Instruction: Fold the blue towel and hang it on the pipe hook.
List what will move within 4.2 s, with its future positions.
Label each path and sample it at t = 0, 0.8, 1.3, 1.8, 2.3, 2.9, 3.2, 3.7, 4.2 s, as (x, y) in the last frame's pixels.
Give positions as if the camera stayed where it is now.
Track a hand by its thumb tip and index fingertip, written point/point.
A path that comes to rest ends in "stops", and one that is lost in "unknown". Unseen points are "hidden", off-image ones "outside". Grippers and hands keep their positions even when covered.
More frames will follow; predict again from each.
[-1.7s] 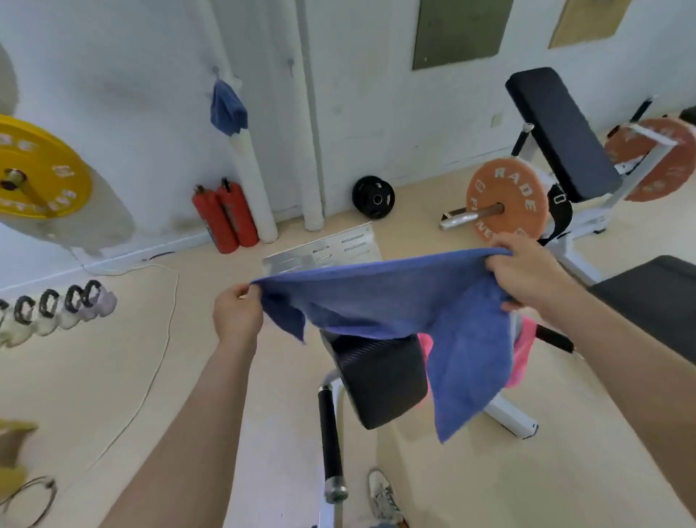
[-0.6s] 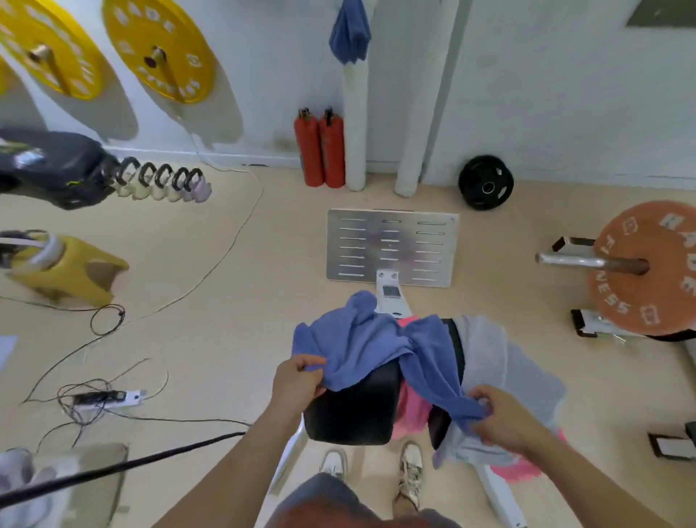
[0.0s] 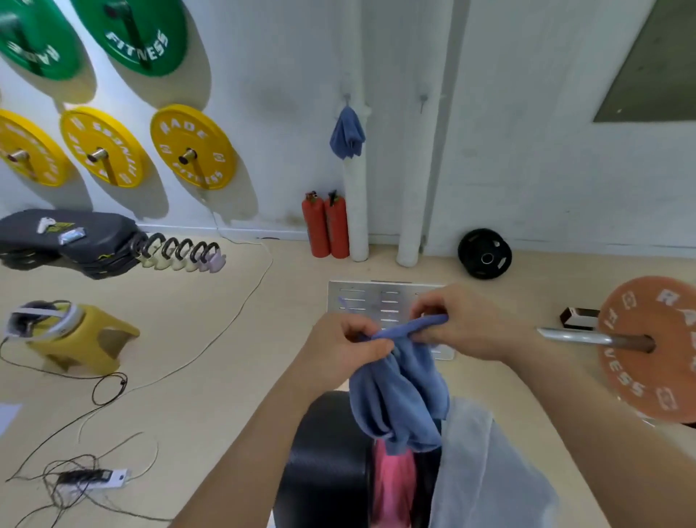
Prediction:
blue towel: (398, 390) (363, 338) (379, 352) (398, 374) (395, 389) (421, 354) (379, 349) (311, 397) (313, 443)
left hand: (390, 344)/(387, 350) (348, 290)/(360, 269) (371, 272)/(386, 300) (392, 290)/(401, 284) (390, 304)/(413, 288) (317, 375)/(334, 373) (271, 339)/(286, 331) (224, 448)/(239, 450) (363, 386)/(369, 388)
right hand: (415, 337)/(412, 332) (381, 287)/(380, 290) (379, 302)/(376, 311) (389, 302)/(379, 294) (392, 304)/(401, 277) (480, 241)/(476, 244) (469, 282)/(462, 281) (399, 412)/(392, 413) (365, 396)/(361, 395)

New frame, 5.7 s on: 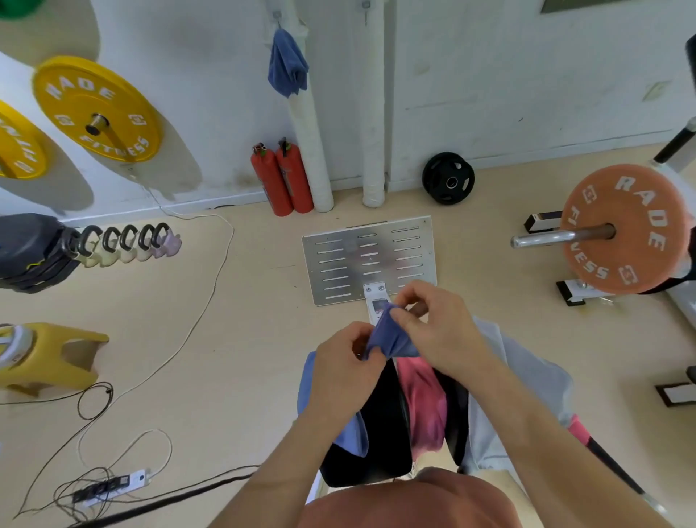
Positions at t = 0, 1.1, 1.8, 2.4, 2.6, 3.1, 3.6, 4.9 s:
blue towel: (383, 344) (457, 303) (396, 284) (388, 309) (381, 325) (377, 319) (377, 282) (349, 409)
left hand: (375, 348)/(384, 342) (442, 314)/(443, 297) (323, 253)/(334, 238) (397, 276)/(398, 269) (398, 269)/(396, 261) (395, 266)/(386, 268) (334, 267)/(318, 273) (314, 503)/(319, 490)
right hand: (394, 309)/(398, 312) (447, 214)/(451, 220) (484, 217)/(479, 221) (399, 252)/(384, 242) (401, 254)/(378, 243) (390, 260)/(386, 239) (423, 235)/(422, 228) (382, 474)/(395, 472)

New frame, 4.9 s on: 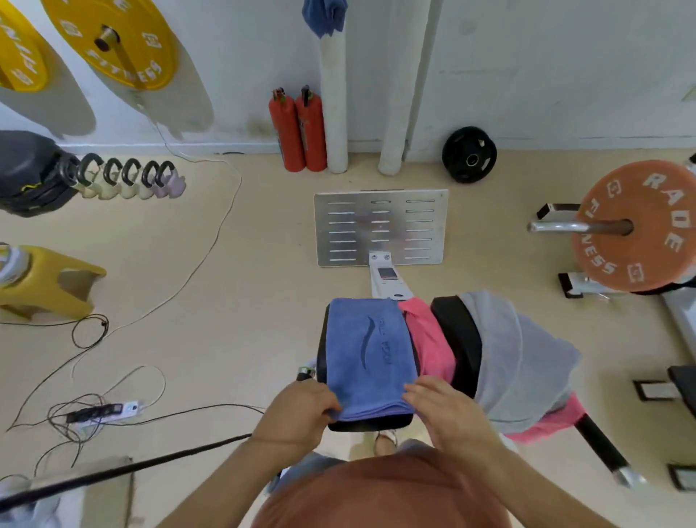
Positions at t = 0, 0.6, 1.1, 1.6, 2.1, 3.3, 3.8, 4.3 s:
blue towel: (369, 357) (363, 379) (371, 381) (375, 377) (384, 334) (353, 266) (63, 454) outside
left hand: (326, 439)/(334, 427) (338, 417)/(357, 397) (348, 435)/(392, 439) (379, 412)/(368, 416) (371, 319)/(380, 307) (323, 266)/(319, 274) (27, 409)/(48, 371) outside
right hand: (400, 418)/(406, 419) (403, 432)/(394, 424) (388, 373)/(391, 392) (390, 344)/(378, 328) (401, 328)/(371, 308) (387, 262)/(381, 237) (8, 413)/(58, 390) outside

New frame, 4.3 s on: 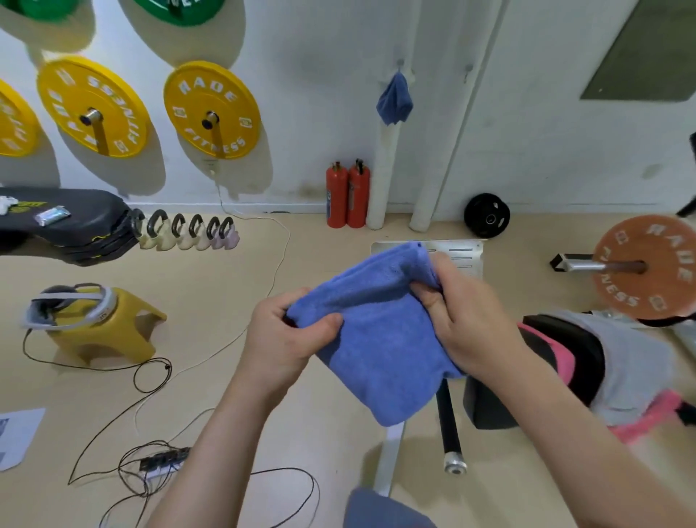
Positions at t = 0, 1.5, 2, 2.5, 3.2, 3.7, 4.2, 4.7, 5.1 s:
blue towel: (381, 332) (379, 118) (391, 40) (431, 12) outside outside outside outside outside
left hand: (339, 322)/(324, 327) (384, 76)/(394, 61) outside outside outside outside outside outside outside
right hand: (415, 276)/(410, 280) (384, 79)/(384, 66) outside outside outside outside outside outside outside

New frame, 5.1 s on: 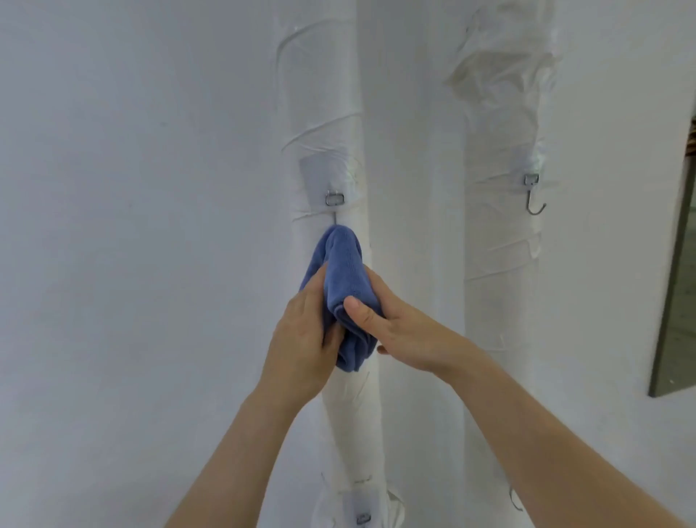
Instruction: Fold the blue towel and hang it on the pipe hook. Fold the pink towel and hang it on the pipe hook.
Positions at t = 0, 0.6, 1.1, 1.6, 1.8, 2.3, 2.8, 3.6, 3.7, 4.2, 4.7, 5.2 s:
left hand: (351, 305)/(351, 263) (414, 379)/(422, 380) outside unknown
right hand: (342, 295)/(340, 256) (449, 380)/(434, 355) outside unknown

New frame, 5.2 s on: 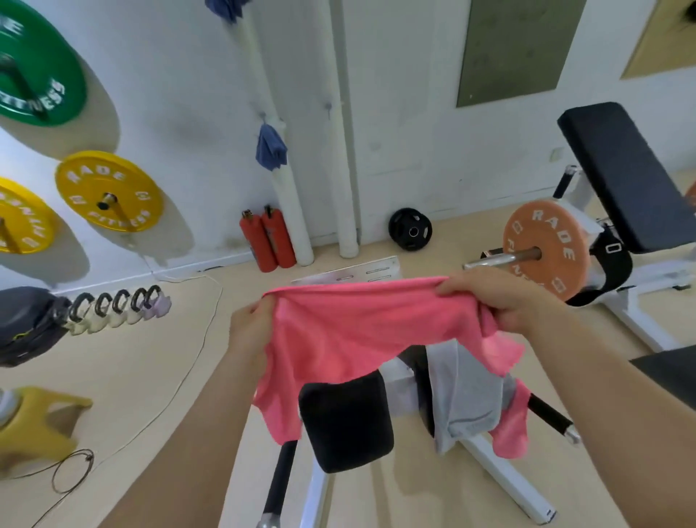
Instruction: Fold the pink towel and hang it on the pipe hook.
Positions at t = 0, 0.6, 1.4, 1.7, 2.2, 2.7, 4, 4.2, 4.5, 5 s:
pink towel: (370, 324) (348, 204) (393, 368) (392, 365) (379, 330) (367, 317) (379, 313) (373, 313) (367, 310) (368, 294)
left hand: (273, 295)/(277, 311) (256, 192)/(267, 191) (337, 399)/(338, 409) (330, 402)/(329, 399) (365, 303)/(376, 296) (349, 269)/(343, 259) (367, 255)/(364, 267) (361, 251)/(360, 259) (355, 251)/(363, 254) (366, 246)/(371, 228)
right hand: (432, 298)/(443, 297) (456, 189)/(449, 180) (505, 365)/(496, 360) (499, 355)/(488, 353) (382, 286)/(379, 292) (366, 269)/(352, 249) (383, 244)/(375, 233) (383, 244)/(374, 238) (382, 231)/(377, 238) (370, 228)/(360, 229)

